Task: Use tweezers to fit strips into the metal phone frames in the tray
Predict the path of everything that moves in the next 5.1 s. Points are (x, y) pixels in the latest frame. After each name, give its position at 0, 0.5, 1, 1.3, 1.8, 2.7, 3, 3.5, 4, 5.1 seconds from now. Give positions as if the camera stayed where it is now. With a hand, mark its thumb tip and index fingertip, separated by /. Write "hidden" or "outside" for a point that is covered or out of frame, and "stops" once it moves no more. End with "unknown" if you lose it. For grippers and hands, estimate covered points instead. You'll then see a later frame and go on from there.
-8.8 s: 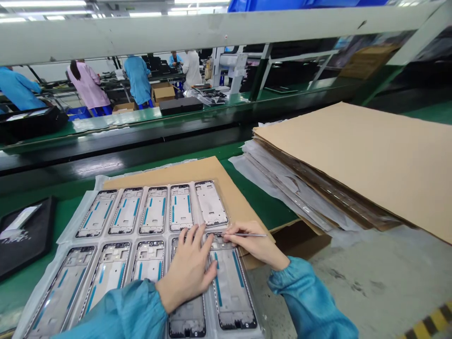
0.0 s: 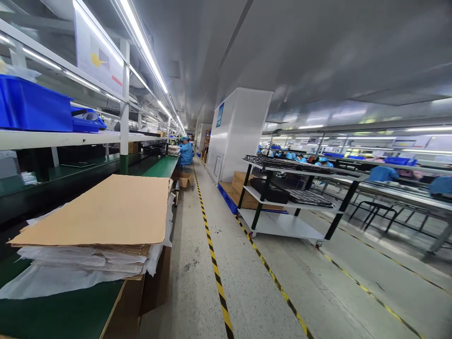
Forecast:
metal tweezers: hidden hidden outside outside outside outside (13, 305) outside outside outside

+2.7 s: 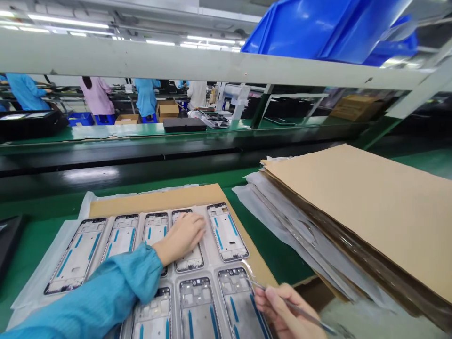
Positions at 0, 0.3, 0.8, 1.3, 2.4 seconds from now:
metal tweezers: (293, 308) (264, 210) (225, 201) stops
left hand: (205, 230)/(208, 225) (209, 228)/(206, 209) (205, 226)/(200, 208) stops
right hand: (269, 284)/(269, 291) (249, 202)/(251, 206) (210, 204)/(213, 207) stops

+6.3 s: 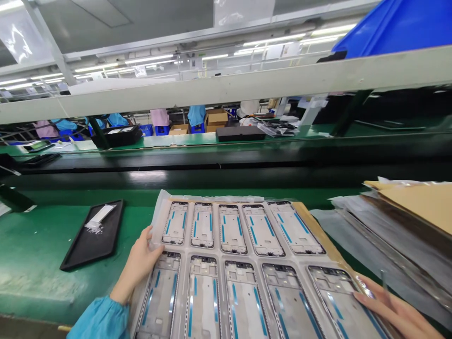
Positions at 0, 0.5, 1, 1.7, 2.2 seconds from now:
metal tweezers: (386, 290) (378, 284) (374, 286) (375, 290) (375, 291)
metal phone frame with blue strips: (293, 228) (286, 226) (282, 228) stops
left hand: (162, 244)/(152, 228) (157, 242)/(155, 234) (158, 244)/(159, 235) (156, 245)/(158, 237) (156, 246)/(158, 238)
right hand: (356, 289)/(345, 273) (347, 294)/(330, 271) (335, 280)/(328, 279) (336, 281)/(335, 283) (339, 284)/(331, 282)

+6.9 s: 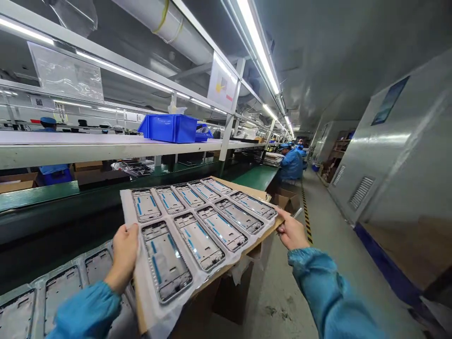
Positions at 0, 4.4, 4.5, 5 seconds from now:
metal tweezers: (296, 215) hidden hidden outside

